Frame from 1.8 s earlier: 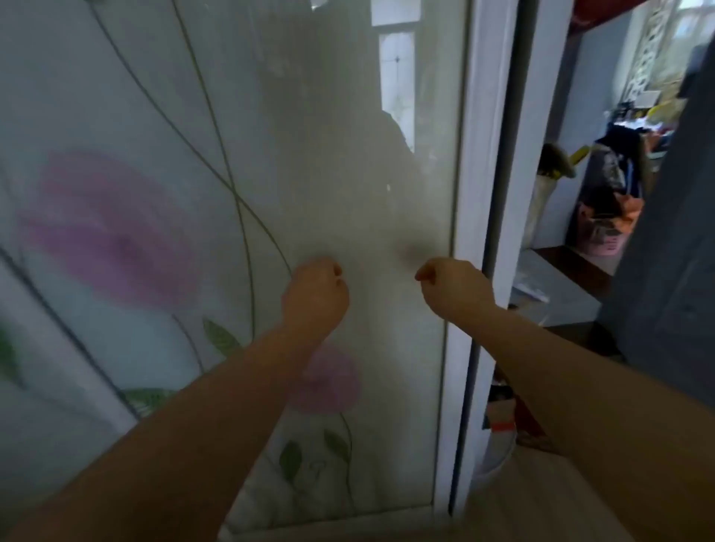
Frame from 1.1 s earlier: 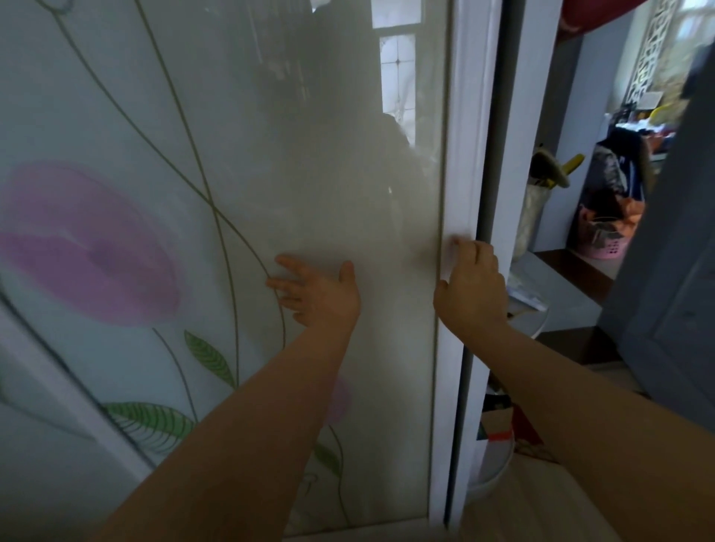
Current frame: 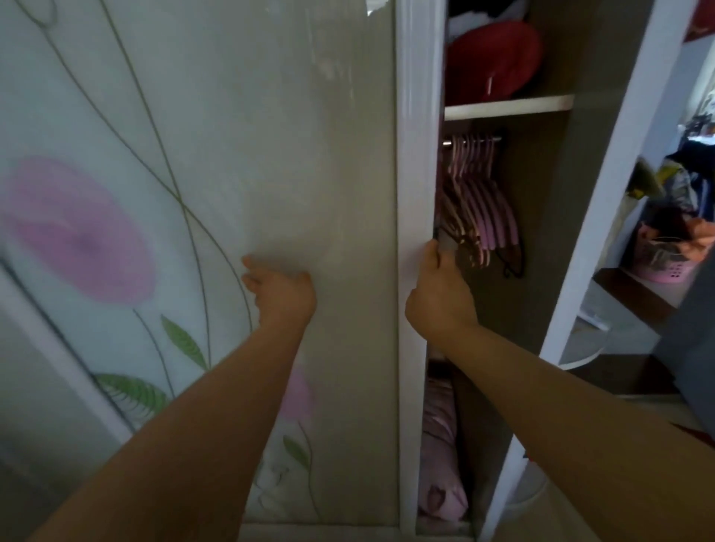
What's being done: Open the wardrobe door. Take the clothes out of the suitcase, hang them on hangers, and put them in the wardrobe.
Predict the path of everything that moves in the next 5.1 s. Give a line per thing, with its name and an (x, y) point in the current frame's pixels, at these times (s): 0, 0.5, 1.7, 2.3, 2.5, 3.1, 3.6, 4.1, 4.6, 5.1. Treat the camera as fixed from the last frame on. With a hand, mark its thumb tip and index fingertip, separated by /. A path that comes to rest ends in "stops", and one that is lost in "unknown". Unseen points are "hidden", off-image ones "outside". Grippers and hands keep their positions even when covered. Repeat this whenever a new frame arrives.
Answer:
sliding wardrobe door with pink flower pattern: (229, 263) (136, 269) outside outside outside (113, 372) hidden hidden hidden hidden
left hand: (301, 271)/(243, 260) (272, 265)/(236, 252) (155, 271)/(125, 267) (140, 276)/(105, 271) (159, 268)/(147, 271) (381, 371)/(383, 378) outside outside outside outside
right hand: (418, 287)/(433, 237) (337, 294)/(333, 244) (249, 312)/(242, 294) (232, 313)/(224, 297) (242, 316)/(236, 307) (458, 420)/(461, 424) outside outside outside outside

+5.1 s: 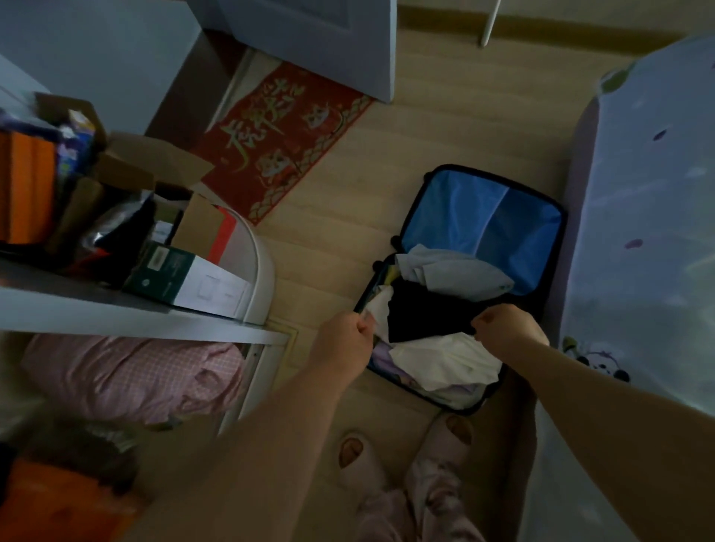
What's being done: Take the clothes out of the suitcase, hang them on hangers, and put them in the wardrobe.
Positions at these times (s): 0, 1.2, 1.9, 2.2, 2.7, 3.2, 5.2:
light blue sleeveless top: (452, 273) (450, 271) (440, 274) (416, 275) (359, 262) (196, 323) hidden
left hand: (368, 322)/(366, 338) (349, 277)/(354, 283) (340, 271)/(346, 275) (311, 258)/(320, 260) (223, 198)/(232, 200) (119, 280)/(149, 182) unknown
right hand: (481, 323)/(477, 333) (435, 289)/(442, 272) (444, 285)/(455, 272) (431, 273)/(443, 266) (374, 223)/(384, 234) (195, 219)/(180, 236) unknown

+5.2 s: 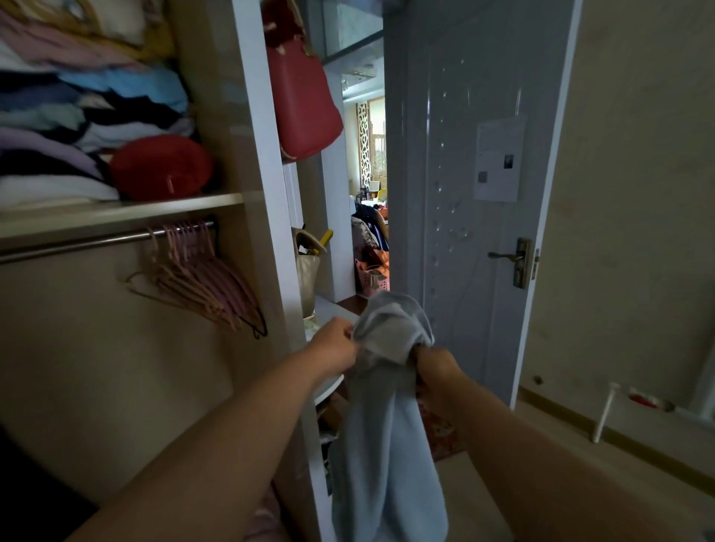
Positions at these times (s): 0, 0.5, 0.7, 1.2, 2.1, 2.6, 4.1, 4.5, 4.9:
light blue sleeveless top: (385, 430) (380, 395) (371, 421) (341, 440) (400, 486) (353, 455) (198, 488) (185, 485) (223, 463)
left hand: (362, 341)/(362, 333) (339, 335)/(342, 342) (341, 320)/(338, 327) (323, 310)/(320, 316) (349, 345)/(351, 346) (304, 339)/(292, 351) (155, 379)/(133, 396) (155, 391)/(142, 398) (173, 297)/(177, 304)
right hand: (412, 350)/(407, 356) (406, 325)/(399, 332) (396, 370)/(398, 369) (357, 423)/(372, 404) (382, 391)/(384, 376) (393, 380)/(388, 377) (268, 364)/(267, 365) (232, 381)/(230, 387) (237, 350)/(236, 346)

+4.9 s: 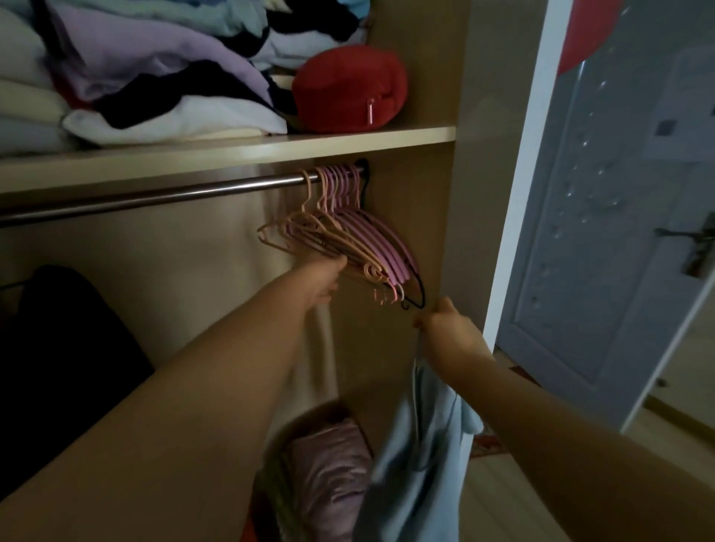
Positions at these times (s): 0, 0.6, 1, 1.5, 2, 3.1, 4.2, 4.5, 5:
light blue sleeveless top: (422, 458) (436, 440) (412, 434) (419, 464) outside outside outside outside outside
peach plastic hanger: (316, 238) (316, 235) (312, 237) (317, 256) (330, 357) (379, 433) (424, 342) (408, 313) (359, 272)
left hand: (347, 255)/(343, 262) (366, 237)/(367, 248) (359, 233)/(357, 238) (379, 282)/(378, 285) (419, 391)/(423, 393) (383, 459)/(377, 450) (439, 398)/(426, 398) (423, 425)/(414, 414) (394, 500)/(386, 491)
right hand: (427, 326)/(418, 321) (450, 319)/(443, 315) (439, 313)/(444, 330) (419, 339)/(417, 345) (431, 407)/(434, 417) (547, 419)/(546, 416) (478, 330)/(479, 346) (465, 309)/(478, 344) (431, 267)/(402, 296)

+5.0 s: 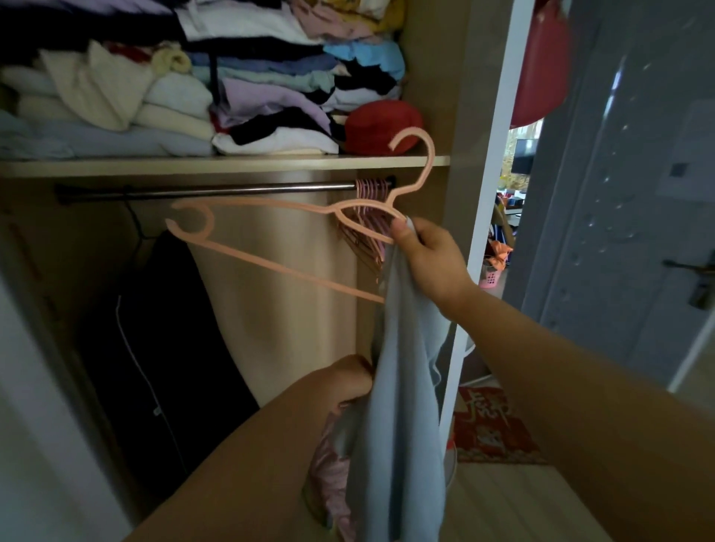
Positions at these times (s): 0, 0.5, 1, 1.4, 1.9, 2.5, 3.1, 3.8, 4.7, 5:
light blue sleeveless top: (400, 402) (381, 418) (381, 407) (405, 417) (422, 405) (422, 410) (434, 406) (447, 426) (326, 406) (256, 371)
peach plastic hanger: (369, 237) (404, 278) (413, 284) (408, 283) (384, 257) (426, 254) (465, 303) (450, 301) (305, 285) (241, 260)
left hand: (375, 382)/(372, 384) (303, 381)/(297, 379) (276, 396)/(282, 390) (295, 342)/(305, 333) (379, 359)/(384, 368) (355, 371)/(353, 370) (328, 325)/(322, 323) (363, 295)/(357, 304) (252, 282)/(245, 287) (222, 278)/(219, 290)
right hand: (393, 217)/(383, 237) (435, 257)/(431, 277) (443, 266)/(442, 285) (431, 263)/(432, 284) (401, 231)/(398, 255) (439, 232)/(432, 251) (483, 284)/(486, 298) (463, 286)/(467, 301) (349, 283)/(345, 292) (278, 272)/(284, 275)

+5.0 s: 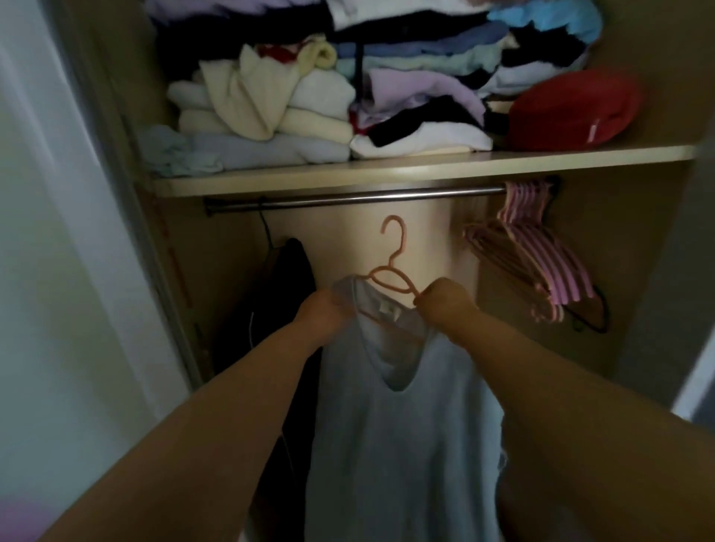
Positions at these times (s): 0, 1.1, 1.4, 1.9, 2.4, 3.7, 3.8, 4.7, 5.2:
light blue sleeveless top: (402, 436) (316, 341) (309, 341) (313, 373) (332, 332) hidden hidden hidden hidden
peach plastic hanger: (391, 293) (286, 236) (284, 238) (289, 237) (329, 252) hidden hidden hidden hidden
left hand: (356, 303)/(350, 316) (270, 229)/(276, 227) (269, 223)/(270, 218) (324, 235)/(331, 227) (521, 348)/(534, 352) outside outside outside outside
right hand: (418, 301)/(423, 303) (309, 255)/(313, 262) (299, 267)/(309, 271) (380, 279)/(379, 281) (589, 416)/(581, 417) outside outside outside outside

